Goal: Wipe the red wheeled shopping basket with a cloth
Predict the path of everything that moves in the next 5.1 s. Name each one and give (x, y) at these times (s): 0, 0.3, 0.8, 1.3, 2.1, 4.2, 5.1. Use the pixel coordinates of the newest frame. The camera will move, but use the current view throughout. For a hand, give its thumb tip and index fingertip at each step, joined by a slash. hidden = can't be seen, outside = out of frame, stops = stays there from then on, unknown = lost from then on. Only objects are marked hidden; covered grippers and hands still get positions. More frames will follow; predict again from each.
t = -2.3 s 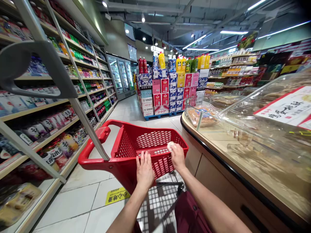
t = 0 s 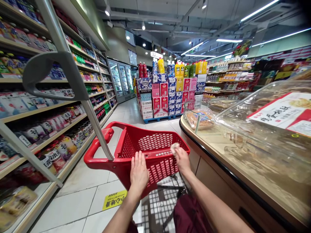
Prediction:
red wheeled shopping basket: (145, 154) (145, 154) (145, 157) (142, 158) (145, 162) hidden (136, 166)
small white cloth: (174, 148) (150, 153) (119, 155) (99, 145) (119, 176) (157, 164) (161, 162)
left hand: (146, 169)/(145, 154) (146, 169)/(144, 156) (103, 168)/(100, 157) (100, 176)/(101, 160) (105, 178)/(106, 160) unknown
right hand: (175, 153)/(171, 150) (156, 159)/(151, 154) (121, 165)/(117, 160) (101, 155)/(91, 156) (124, 172)/(121, 173) (162, 165)/(160, 165) (166, 167)/(162, 160)

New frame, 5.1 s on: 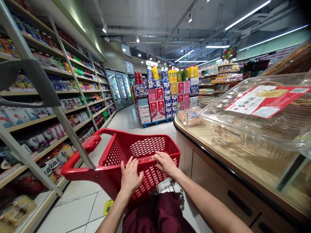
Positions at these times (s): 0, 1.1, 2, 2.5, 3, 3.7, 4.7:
small white cloth: (155, 157) (169, 150) (163, 152) (161, 152) (158, 152) hidden hidden
left hand: (141, 171)/(140, 162) (142, 168)/(140, 159) (140, 170)/(140, 157) (140, 174)/(141, 158) (135, 172)/(133, 158) stops
right hand: (159, 162)/(155, 156) (170, 151)/(166, 151) (173, 155)/(166, 150) (174, 156)/(168, 149) (166, 155)/(160, 150) unknown

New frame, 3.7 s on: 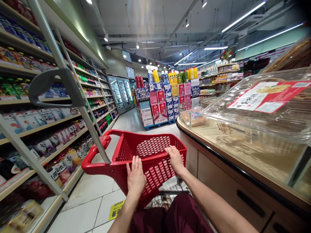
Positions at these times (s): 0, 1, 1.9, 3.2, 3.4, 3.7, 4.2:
red wheeled shopping basket: (141, 161) (142, 160) (142, 160) (145, 158) (146, 156) (145, 157) (139, 162)
small white cloth: hidden hidden hidden (152, 150) (127, 154) (127, 155) (89, 117)
left hand: (142, 173)/(141, 158) (142, 172)/(140, 158) (144, 172)/(141, 157) (112, 165)/(109, 156) (114, 164)/(112, 156) (113, 165)/(113, 158) (110, 168)/(109, 164)

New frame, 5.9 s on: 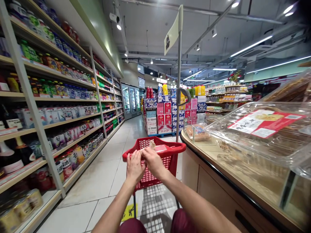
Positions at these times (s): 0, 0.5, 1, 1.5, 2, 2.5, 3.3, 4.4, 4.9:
red wheeled shopping basket: (155, 161) (155, 160) (152, 161) (151, 159) (150, 160) (145, 159) (141, 163) (145, 169) (146, 169)
small white cloth: (151, 145) (154, 144) (164, 143) (157, 143) (152, 144) (147, 150) (168, 146) (179, 143) (175, 166)
left hand: (144, 161)/(142, 152) (142, 161)/(141, 152) (141, 160)/(141, 153) (140, 161)/(137, 153) (143, 160)/(142, 153) (144, 159)/(138, 154) (155, 164)/(152, 155) (149, 179)/(149, 165) (151, 181)/(149, 165)
right hand: (153, 152)/(146, 148) (157, 150)/(151, 146) (161, 147)/(156, 142) (158, 148)/(153, 144) (155, 150)/(149, 146) (153, 152)/(147, 147) (172, 149)/(166, 145) (178, 149)/(174, 145) (182, 171)/(176, 166)

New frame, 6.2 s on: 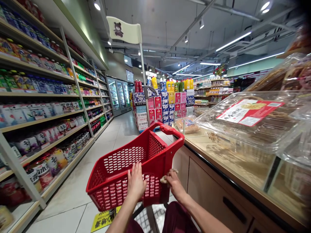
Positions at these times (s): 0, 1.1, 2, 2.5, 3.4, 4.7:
small white cloth: (166, 179) (173, 137) (166, 144) (154, 156) (159, 151) (137, 166)
left hand: (141, 180)/(140, 163) (141, 181)/(141, 164) (142, 181)/(142, 164) (141, 181)/(143, 165) (139, 184)/(140, 165) (129, 175)/(135, 164)
right hand: (169, 175)/(163, 175) (171, 142)/(168, 142) (169, 148)/(165, 144) (161, 156)/(155, 154) (162, 154)/(157, 151) (158, 155)/(155, 151)

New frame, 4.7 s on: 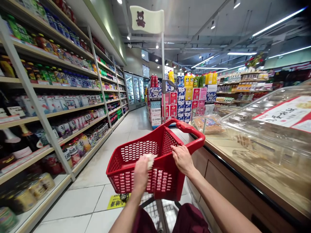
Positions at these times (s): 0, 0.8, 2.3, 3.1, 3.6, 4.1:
small white cloth: (150, 160) (147, 163) (124, 169) (128, 171) (127, 165) (143, 162)
left hand: (143, 168)/(148, 158) (135, 175)/(142, 164) (123, 176)/(124, 166) (125, 175)/(127, 167) (131, 166)/(132, 160) (142, 169)/(144, 160)
right hand: (173, 152)/(170, 148) (173, 160)/(169, 157) (174, 164)/(170, 159) (175, 162)/(171, 159) (173, 157)/(169, 153) (175, 157)/(172, 153)

